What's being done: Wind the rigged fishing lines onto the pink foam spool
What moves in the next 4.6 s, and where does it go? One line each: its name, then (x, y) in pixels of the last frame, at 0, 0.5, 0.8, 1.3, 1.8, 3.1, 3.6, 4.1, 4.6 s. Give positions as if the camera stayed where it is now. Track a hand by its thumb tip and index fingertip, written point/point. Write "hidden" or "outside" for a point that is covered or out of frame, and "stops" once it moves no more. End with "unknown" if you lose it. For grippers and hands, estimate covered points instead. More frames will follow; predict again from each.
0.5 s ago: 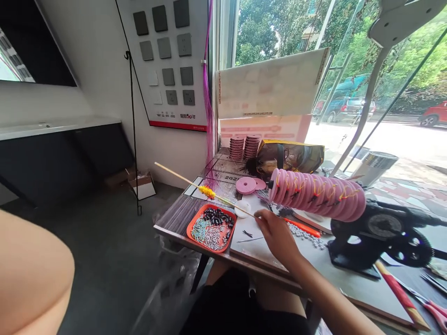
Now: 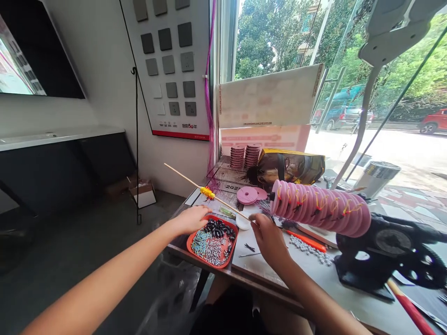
wooden stick with yellow beaded rigs: (209, 194) (209, 208) (210, 210) (210, 209) (201, 206) (200, 208) (196, 207) (194, 215) (203, 216)
orange tray of small tackle parts: (213, 241) (213, 241) (213, 241) (213, 241) (213, 241) (213, 241) (205, 246) (201, 255) (205, 242)
left hand: (206, 222)/(213, 216) (200, 211)/(206, 209) (209, 214)/(211, 212) (209, 207)/(209, 203) (198, 201)/(196, 202) (196, 207)/(193, 207) (191, 205)/(189, 206) (192, 211)/(188, 214) (203, 217)/(199, 220)
right hand: (254, 224)/(248, 223) (254, 230)/(247, 232) (256, 233)/(249, 236) (255, 235)/(247, 234) (237, 241)/(231, 240) (224, 230)/(222, 232) (222, 230)/(225, 227) (216, 236)/(219, 234) (215, 222)/(218, 219)

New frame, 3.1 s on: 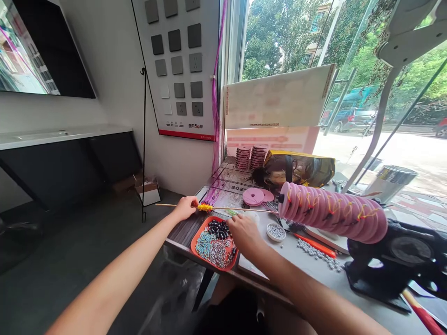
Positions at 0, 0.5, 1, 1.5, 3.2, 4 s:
wooden stick with yellow beaded rigs: (206, 207) (202, 207) (200, 215) (209, 216) (197, 218) (197, 218)
orange tray of small tackle parts: (217, 243) (217, 248) (212, 257) (214, 243) (218, 233) (218, 233)
left hand: (202, 207)/(199, 207) (197, 205)/(195, 206) (198, 211)/(194, 214) (209, 218)/(205, 220) (287, 225)/(295, 200) (332, 283)/(340, 294)
right hand: (230, 231)/(229, 232) (228, 231)/(231, 228) (222, 236)/(225, 235) (221, 223)/(224, 220) (343, 176)/(324, 170) (299, 186)/(287, 185)

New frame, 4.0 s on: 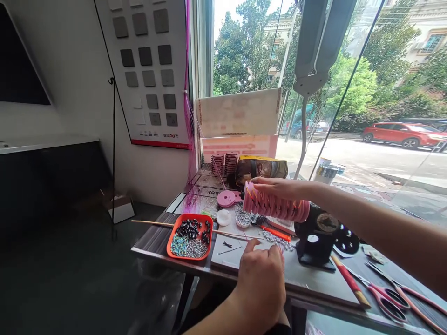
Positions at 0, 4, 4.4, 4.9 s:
right hand: (253, 186)/(248, 186) (258, 187)/(250, 184) stops

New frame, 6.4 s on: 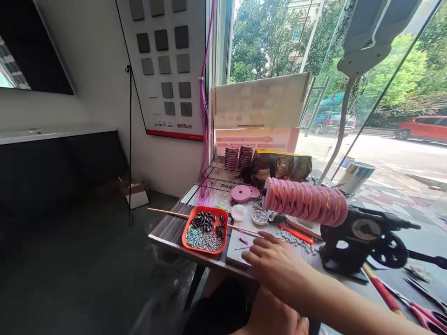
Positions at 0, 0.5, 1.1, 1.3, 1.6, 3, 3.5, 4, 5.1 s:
orange tray of small tackle parts: (205, 230) (205, 230) (200, 240) (200, 249) (203, 246) (206, 229) stops
long pink foam spool: (305, 202) (305, 202) (305, 202) (305, 202) (305, 202) (305, 202) (302, 192) hidden (296, 195)
bunch of magenta fishing lines: (206, 130) (206, 130) (206, 130) (206, 130) (206, 130) (206, 130) (211, 124) (233, 157) (236, 159)
left hand: (303, 321)/(303, 288) (184, 219)/(187, 216) (181, 227)/(189, 228) (182, 234)/(188, 237) (183, 231)/(190, 232) (299, 223)/(287, 216) (320, 234)/(318, 246) (338, 262)/(338, 285) (333, 257)/(335, 281)
right hand: (250, 265)/(247, 258) (265, 278)/(265, 275) (268, 277)/(266, 274) (268, 277)/(265, 273) (271, 276)/(265, 272) (250, 308)/(255, 294) (318, 201)/(298, 193) unknown

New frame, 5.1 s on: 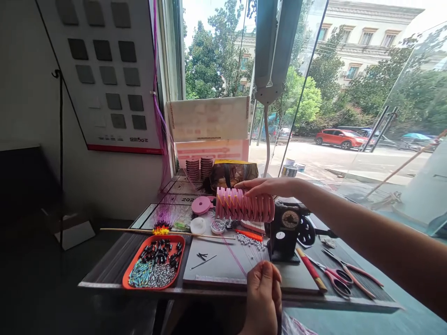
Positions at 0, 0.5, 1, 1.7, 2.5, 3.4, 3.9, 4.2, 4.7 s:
left hand: (266, 259)/(274, 280) (269, 258)/(275, 279) (266, 257)/(274, 277) (272, 269)/(280, 293) (274, 261)/(279, 282) (271, 262)/(277, 283) (283, 276)/(294, 307) stops
right hand: (246, 194)/(232, 189) (246, 197)/(232, 189) (248, 193)/(233, 190) (255, 203)/(252, 205) (252, 194)/(251, 197) (256, 196)/(253, 199) stops

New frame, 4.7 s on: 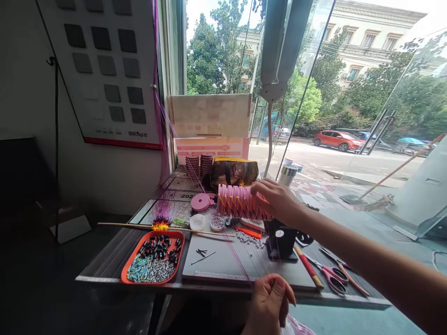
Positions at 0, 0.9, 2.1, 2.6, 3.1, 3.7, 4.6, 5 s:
left hand: (282, 275)/(290, 304) (279, 267)/(284, 293) (284, 271)/(286, 297) (283, 272)/(287, 297) (286, 271)/(286, 295) stops
right hand: (255, 195)/(255, 200) (250, 189)/(253, 192) (249, 189)/(253, 192) stops

